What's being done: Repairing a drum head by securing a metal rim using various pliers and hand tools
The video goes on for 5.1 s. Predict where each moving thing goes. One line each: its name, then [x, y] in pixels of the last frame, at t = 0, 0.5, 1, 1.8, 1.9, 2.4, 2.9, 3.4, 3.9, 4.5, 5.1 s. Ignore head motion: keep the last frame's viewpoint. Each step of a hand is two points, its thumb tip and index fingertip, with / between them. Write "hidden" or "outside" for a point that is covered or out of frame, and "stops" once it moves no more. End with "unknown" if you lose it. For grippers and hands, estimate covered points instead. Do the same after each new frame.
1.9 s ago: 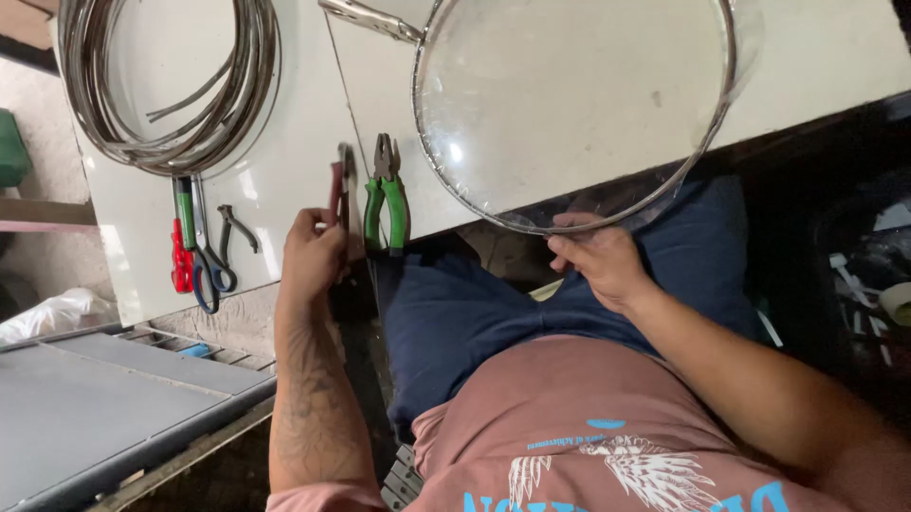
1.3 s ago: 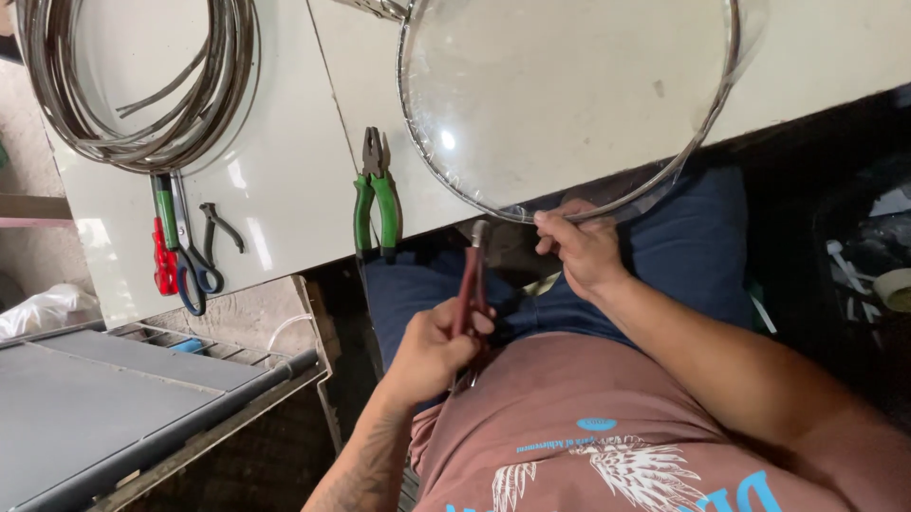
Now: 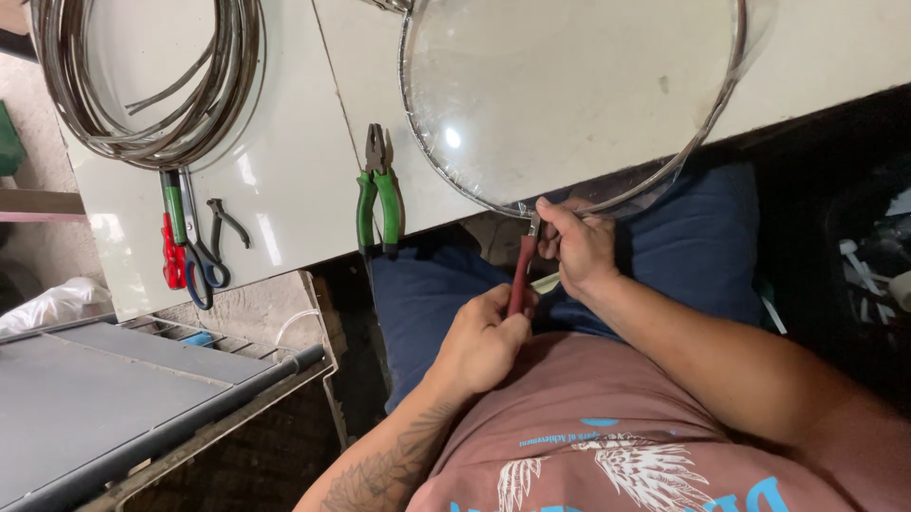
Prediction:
red-handled slip-joint pliers: [522, 277] [523, 277] [523, 273] [540, 266] [535, 265] [533, 260] [546, 268] stops
green-handled combination pliers: [379, 188] [379, 188] [379, 188] [379, 181] [379, 184] [396, 240] [486, 274] [489, 267] [487, 269] [493, 269] [496, 269]
clear drum head with metal rim and clamped locking pliers: [571, 55] [574, 53] [573, 52] [580, 50] [575, 50] [572, 48] [582, 55] [583, 55] [588, 56] stops
left hand: [527, 324]/[533, 319] [530, 319]/[537, 315] [548, 297]/[547, 302] [407, 208]/[357, 186] [415, 208]/[351, 190] [407, 270]/[383, 243] [486, 309]/[504, 282] [487, 298]/[505, 284] [487, 295]/[476, 300] [492, 299]/[507, 284] [502, 291]/[511, 268]
right hand: [539, 200]/[548, 225] [538, 202]/[544, 222] [521, 375]/[519, 355] [515, 355]/[518, 354] [512, 353]/[516, 351] [507, 341]/[522, 349] [513, 336]/[540, 357] [515, 341]/[549, 358] [512, 343]/[545, 355] [507, 342]/[543, 355] [505, 343]/[527, 355]

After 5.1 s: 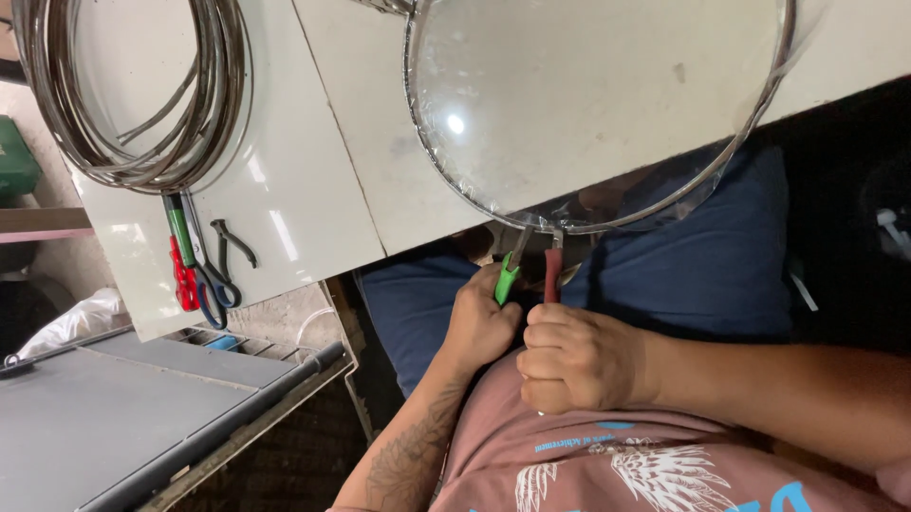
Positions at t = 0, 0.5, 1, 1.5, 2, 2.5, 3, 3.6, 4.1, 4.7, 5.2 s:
red-handled slip-joint pliers: [552, 292] [551, 291] [551, 292] [551, 292] [562, 327] [557, 350] [550, 349] [545, 348] [536, 340] stops
green-handled combination pliers: [507, 279] [507, 279] [512, 278] [520, 280] [493, 285] [490, 290] [488, 290] [493, 294] stops
clear drum head with metal rim and clamped locking pliers: [596, 60] [595, 57] [597, 57] [596, 56] [607, 77] [618, 96] [616, 93] [613, 92] stops
left hand: [513, 303]/[522, 277] [508, 308]/[515, 285] [518, 312]/[521, 297] [534, 309]/[528, 305] [501, 311]/[520, 291] [499, 315]/[522, 280] [496, 317]/[515, 295] [499, 318]/[506, 304] [498, 317]/[514, 288] [503, 313]/[518, 268] [501, 316]/[509, 294]
right hand: [516, 380]/[541, 386] [514, 378]/[541, 385] [512, 377]/[542, 386] [514, 387]/[538, 386] [533, 426]/[554, 432] [524, 473]/[557, 467] [521, 482]/[561, 470] [514, 478]/[557, 473] [506, 449]/[546, 455] [505, 442]/[542, 448] [501, 437]/[525, 441]

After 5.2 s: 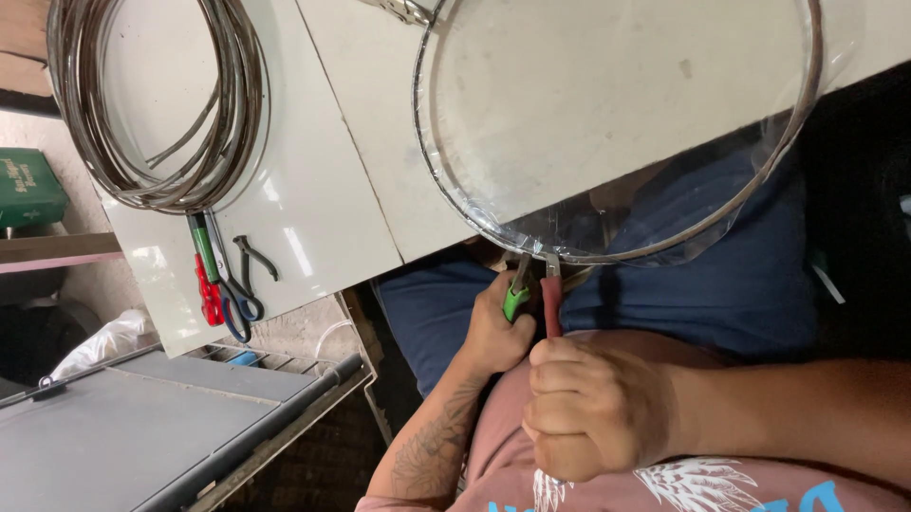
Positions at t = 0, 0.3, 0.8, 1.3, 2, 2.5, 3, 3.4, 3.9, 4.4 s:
red-handled slip-joint pliers: [552, 327] [552, 323] [550, 320] [561, 313] [569, 309] [574, 293] [583, 277] [495, 286] [410, 196] [423, 187]
green-handled combination pliers: [515, 296] [517, 292] [521, 291] [515, 288] [497, 280] [494, 290] [447, 263] [380, 216] [354, 223] [360, 224]
clear drum head with metal rim and clamped locking pliers: [616, 82] [619, 79] [614, 77] [618, 70] [621, 69] [623, 54] [612, 32] [611, 24] stops
left hand: [519, 316]/[525, 293] [520, 317]/[535, 282] [526, 316]/[533, 287] [518, 315]/[529, 270] [502, 303]/[509, 286] [491, 336]/[497, 317] [450, 306]/[449, 265] [390, 244]/[349, 220] [357, 260]/[322, 248] [568, 313]/[554, 309]
right hand: [526, 428]/[550, 432] [520, 416]/[567, 425] [524, 421]/[558, 428] [534, 408]/[559, 410] [539, 393]/[576, 405] [550, 374]/[566, 380] [543, 377]/[551, 368] [447, 402]/[445, 391] [402, 289]/[393, 287] [609, 305]/[594, 295]

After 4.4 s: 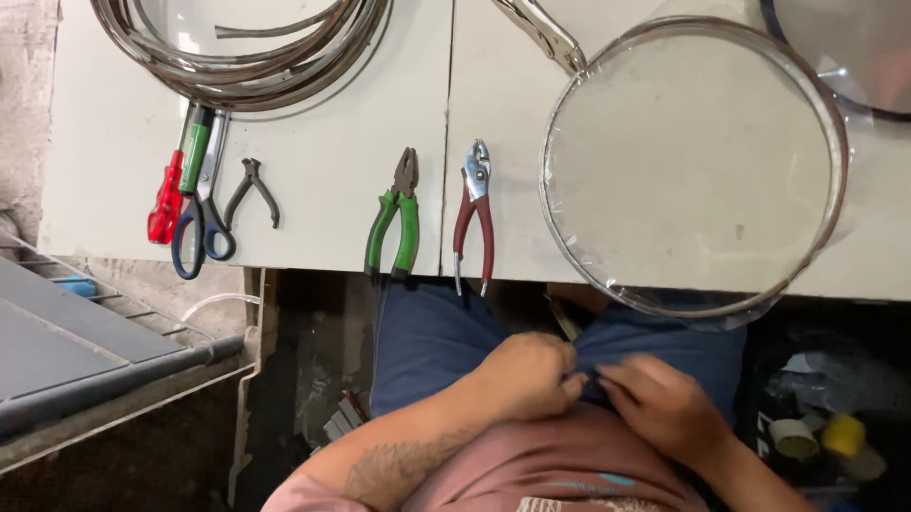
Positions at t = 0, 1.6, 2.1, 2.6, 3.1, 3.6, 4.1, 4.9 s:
clear drum head with metal rim and clamped locking pliers: [693, 166] [693, 166] [693, 166] [698, 167] [812, 120] [828, 82] [823, 64] [809, 44]
left hand: [582, 382]/[562, 373] [514, 342]/[524, 346] [534, 313]/[538, 319] [549, 307]/[547, 312] [552, 308]/[554, 316] stops
right hand: [610, 387]/[601, 373] [710, 457]/[720, 450] unknown

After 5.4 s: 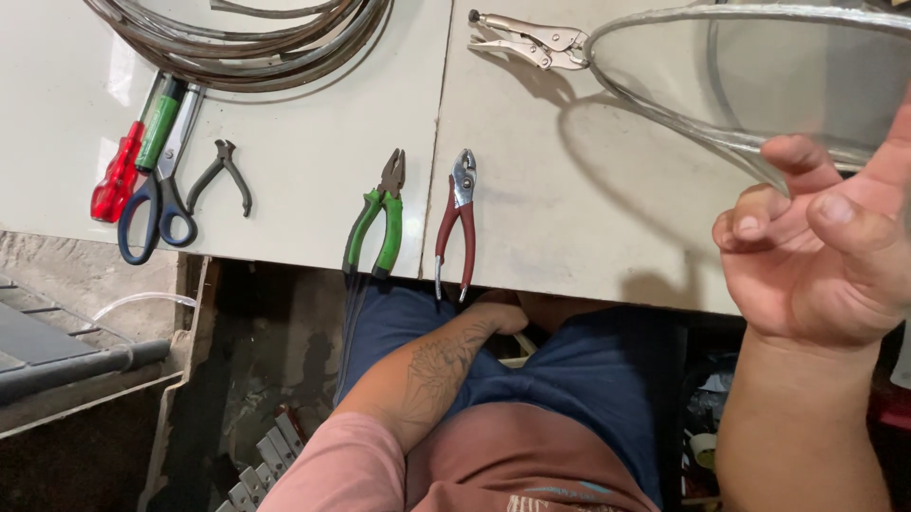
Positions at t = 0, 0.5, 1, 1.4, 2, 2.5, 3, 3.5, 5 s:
red-handled slip-joint pliers: [457, 218] [457, 218] [457, 218] [457, 218] [457, 218] [457, 218] [461, 222] [458, 312] [538, 366]
green-handled combination pliers: [379, 212] [379, 212] [379, 212] [379, 212] [390, 211] [361, 189] [384, 199] stops
clear drum head with metal rim and clamped locking pliers: [776, 78] [761, 108] [655, 239] [617, 210] [606, 210] [587, 201] [585, 182] [576, 183] [585, 182]
left hand: [522, 320]/[518, 328] [514, 325]/[510, 335] [507, 335]/[499, 340] [539, 390]/[524, 381] [424, 252]/[373, 211] [375, 224]/[343, 178] [502, 282]/[464, 230] [496, 357]/[490, 351] [569, 413]/[550, 404]
right hand: [823, 205]/[910, 89] [789, 247]/[870, 127] [638, 372]/[643, 323] [578, 329]/[565, 324] [585, 348]/[577, 342] [584, 334]/[581, 322] [571, 309]/[567, 319] [562, 305]/[559, 317] [569, 295]/[567, 309]

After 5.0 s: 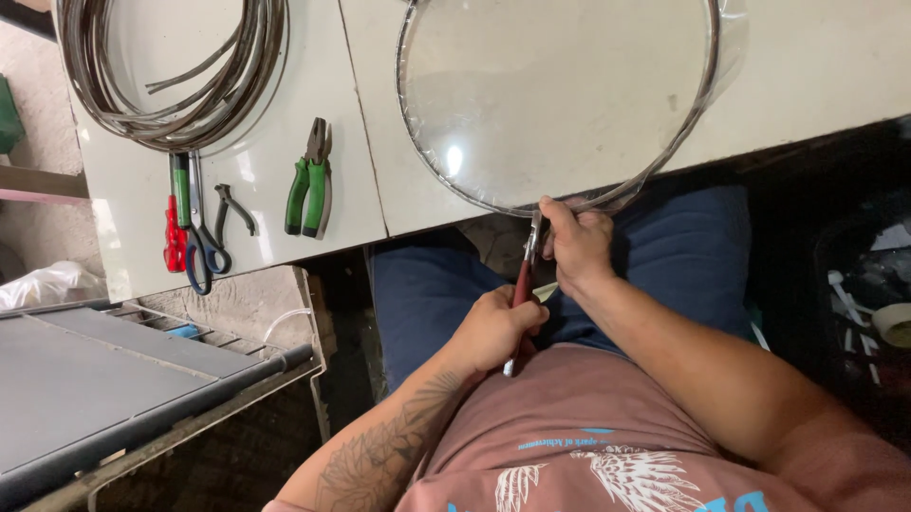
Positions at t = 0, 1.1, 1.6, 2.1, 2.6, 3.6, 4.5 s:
left hand: [547, 318]/[541, 315] [536, 299]/[520, 328] [541, 291]/[528, 310] [542, 287]/[525, 302] stops
right hand: [540, 200]/[546, 215] [645, 263]/[658, 257] outside outside outside [679, 260]/[694, 265] [684, 257]/[697, 250]

